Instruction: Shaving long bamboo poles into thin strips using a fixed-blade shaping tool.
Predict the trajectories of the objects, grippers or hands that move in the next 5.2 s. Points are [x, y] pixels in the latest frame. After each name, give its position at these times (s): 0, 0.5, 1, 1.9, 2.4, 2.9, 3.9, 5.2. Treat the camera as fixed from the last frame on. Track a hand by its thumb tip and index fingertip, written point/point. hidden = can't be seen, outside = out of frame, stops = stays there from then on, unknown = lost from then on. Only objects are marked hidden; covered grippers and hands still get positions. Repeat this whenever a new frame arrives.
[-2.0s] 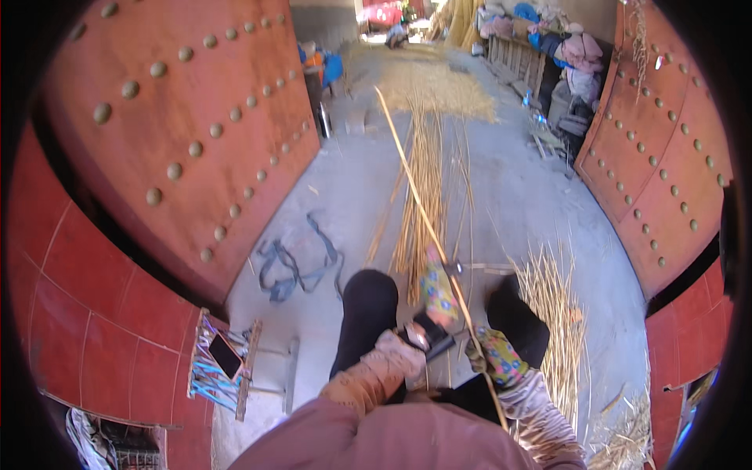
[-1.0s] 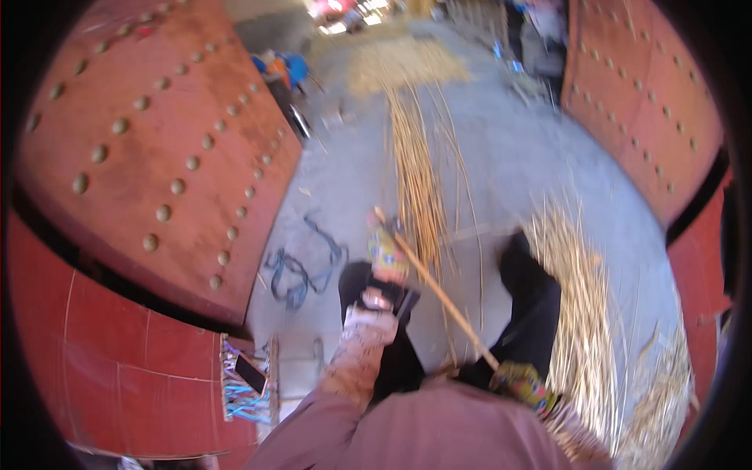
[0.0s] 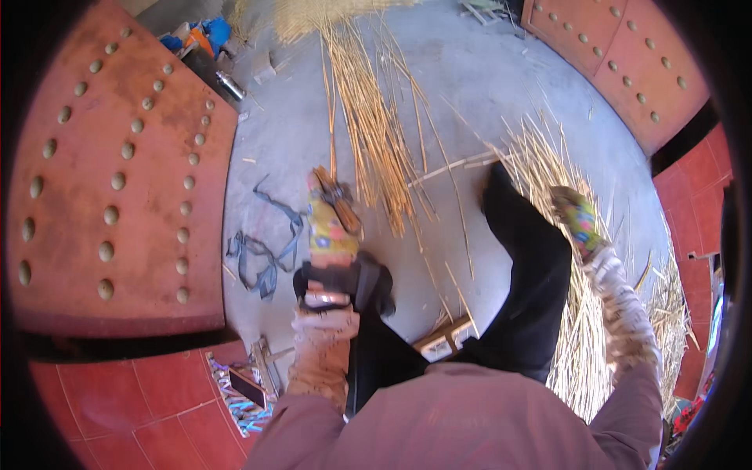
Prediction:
wooden shaving tool with metal blade: [336, 197] [354, 216] [390, 218] [438, 311] [442, 291] [408, 221] [373, 205] [318, 199]
long thin bamboo pole: [449, 170] [439, 137] [404, 168] [530, 193] [485, 173] [386, 157] [318, 237] hidden
left hand: [310, 177]/[339, 188] [328, 189]/[355, 198] [372, 189]/[392, 208] [435, 272]/[453, 292] [439, 246]/[452, 282] [382, 186]/[408, 211] [337, 193]/[369, 200] [285, 187]/[316, 190]
right hand: [558, 207]/[555, 198] [463, 254]/[464, 250] [414, 241]/[409, 236] [534, 88]/[512, 78] [472, 146]/[465, 153] [444, 164]/[429, 157] [471, 297]/[467, 302] [543, 198]/[545, 178]

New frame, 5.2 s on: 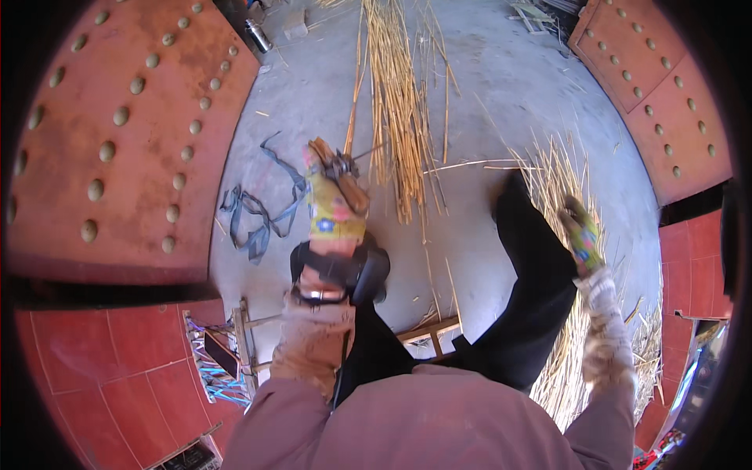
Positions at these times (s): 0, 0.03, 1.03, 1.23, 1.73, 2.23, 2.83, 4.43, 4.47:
wooden shaving tool with metal blade: [338, 170] [339, 173] [307, 208] [315, 209] [316, 205] [358, 201] [441, 291] [462, 261] [458, 251]
bundle of bamboo poles: [396, 106] [396, 106] [402, 86] [405, 99] stops
long thin bamboo pole: hidden hidden hidden hidden hidden [439, 140] [489, 142] [481, 164] [471, 155]
left hand: [304, 150]/[337, 160] [304, 151]/[338, 162] [272, 192]/[304, 186] [277, 189]/[318, 191] [278, 187]/[319, 186] [332, 166]/[367, 191] [436, 260]/[455, 266] [450, 219]/[466, 247] [445, 209]/[461, 237]
right hand: [562, 221]/[567, 202] [545, 203]/[549, 182] [449, 200]/[448, 206] [453, 206]/[461, 199] [439, 211]/[444, 211] [445, 172]/[439, 177] [487, 152]/[466, 161] [499, 155]/[470, 163] [502, 159]/[473, 166]

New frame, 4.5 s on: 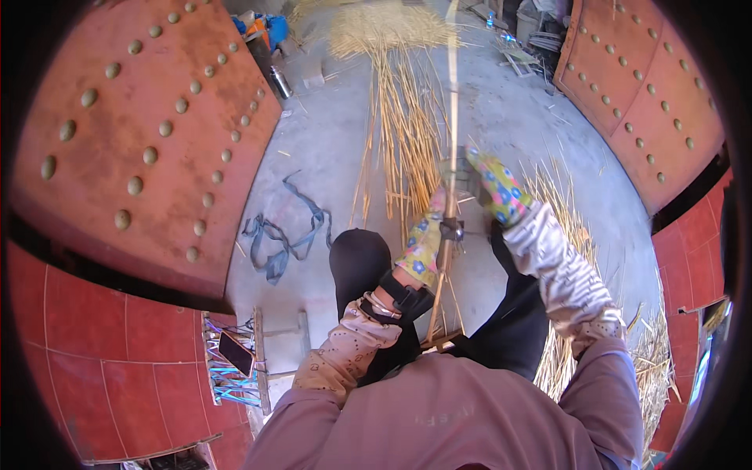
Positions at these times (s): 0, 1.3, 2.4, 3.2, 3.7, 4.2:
wooden shaving tool with metal blade: [451, 229] [402, 172] [453, 193] [412, 184] [408, 188] [445, 248]
long thin bamboo pole: [454, 159] [415, 191] [474, 234] hidden hidden hidden
left hand: [439, 196]/[453, 221] [387, 165]/[404, 167] [464, 198]/[456, 199] [406, 173]/[405, 177] [391, 163]/[413, 181] [438, 216]/[449, 240]
right hand: [474, 157]/[456, 166] [525, 344]/[520, 346] [520, 320]/[512, 330] [469, 218]/[464, 209] [455, 241]/[456, 238] [457, 306]/[445, 310]

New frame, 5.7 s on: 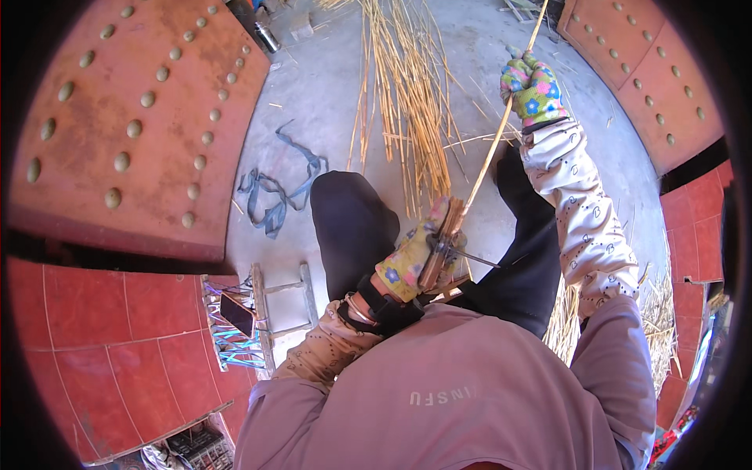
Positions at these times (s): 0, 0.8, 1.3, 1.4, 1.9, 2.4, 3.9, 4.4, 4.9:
wooden shaving tool with metal blade: [442, 244] [442, 154] [432, 111] [409, 105] [434, 125] [461, 152] [381, 98] [395, 110] [399, 112]
long thin bamboo pole: [506, 117] [425, 83] [415, 95] [422, 123] [416, 107] [469, 169] [465, 189] hidden hidden
long thin bamboo pole: hidden hidden hidden hidden hidden hidden hidden [484, 75] [470, 82]
left hand: [452, 207]/[462, 232] [416, 119]/[440, 144] [408, 100]/[430, 110] [389, 102]/[411, 109] [411, 114]/[434, 122] [436, 141]/[460, 149] [354, 87]/[378, 95] [373, 90]/[397, 108] [372, 91]/[402, 107]
right hand: [525, 50]/[508, 47] [493, 116]/[476, 120] [519, 256]/[517, 262] [547, 297]/[542, 308] [506, 225]/[497, 232] [498, 211]/[488, 217] [555, 294]/[548, 296] [596, 207]/[598, 198] [501, 159]/[503, 155]

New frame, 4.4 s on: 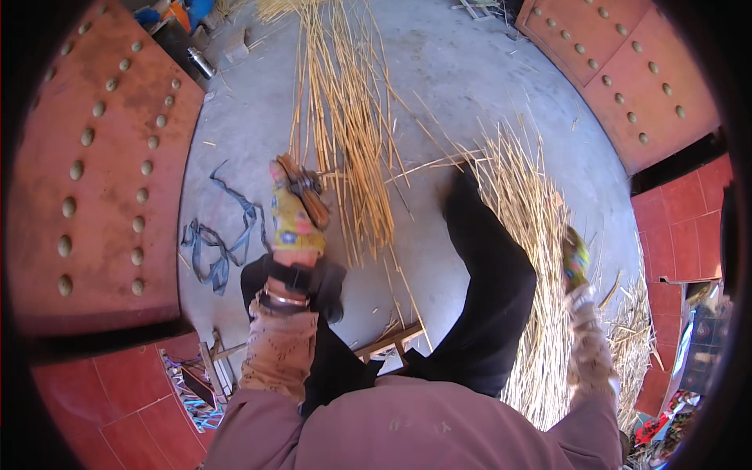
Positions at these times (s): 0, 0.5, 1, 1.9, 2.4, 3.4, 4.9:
wooden shaving tool with metal blade: [303, 188] [302, 200] [375, 230] [395, 371] [395, 347] [288, 187] [292, 199]
long thin bamboo pole: [417, 120] [408, 111] [347, 131] [472, 236] [438, 262] [184, 405] hidden
left hand: [272, 166]/[306, 182] [268, 174]/[308, 188] [362, 192]/[392, 219] [397, 335]/[420, 356] [387, 301]/[407, 337] [261, 187]/[282, 174] [258, 182]/[291, 191]
right hand: [560, 242]/[563, 230] [452, 185]/[455, 179] [434, 252]/[413, 256] [505, 109]/[485, 100] [455, 139]/[438, 144] [499, 385]/[488, 387] [574, 292]/[584, 276]

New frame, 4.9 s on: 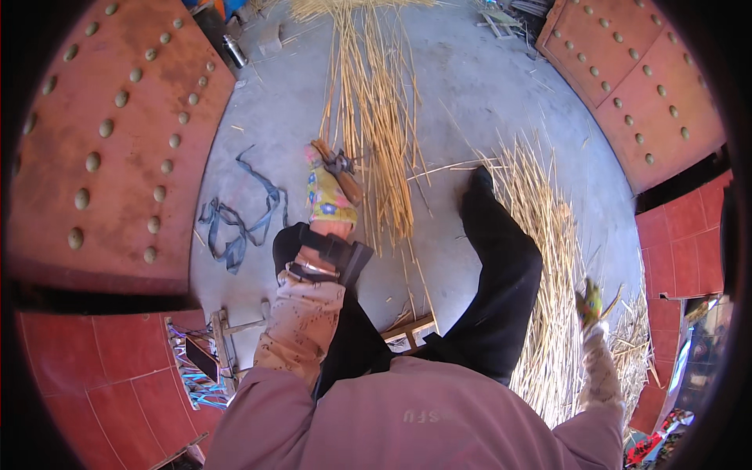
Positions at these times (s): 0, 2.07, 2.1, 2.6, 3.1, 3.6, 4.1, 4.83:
wooden shaving tool with metal blade: [337, 168] [405, 325] [407, 325] [419, 296] [409, 225] [374, 160] [411, 191] [376, 187]
long thin bamboo pole: hidden [500, 164] [502, 161] [453, 191] [409, 163] [329, 117] [375, 159] [389, 207]
left hand: [309, 148]/[336, 162] [414, 284]/[433, 298] [415, 286]/[434, 301] [425, 252]/[434, 289] [388, 180]/[411, 212] [341, 157]/[377, 166] [377, 177]/[407, 188] [355, 165]/[376, 168]
right hand: [579, 292]/[588, 278] [515, 101]/[499, 99] [519, 99]/[503, 97] [463, 159]/[450, 163] [435, 145]/[405, 144] [468, 290]/[458, 289] [462, 254]/[451, 266] [482, 319]/[465, 314]

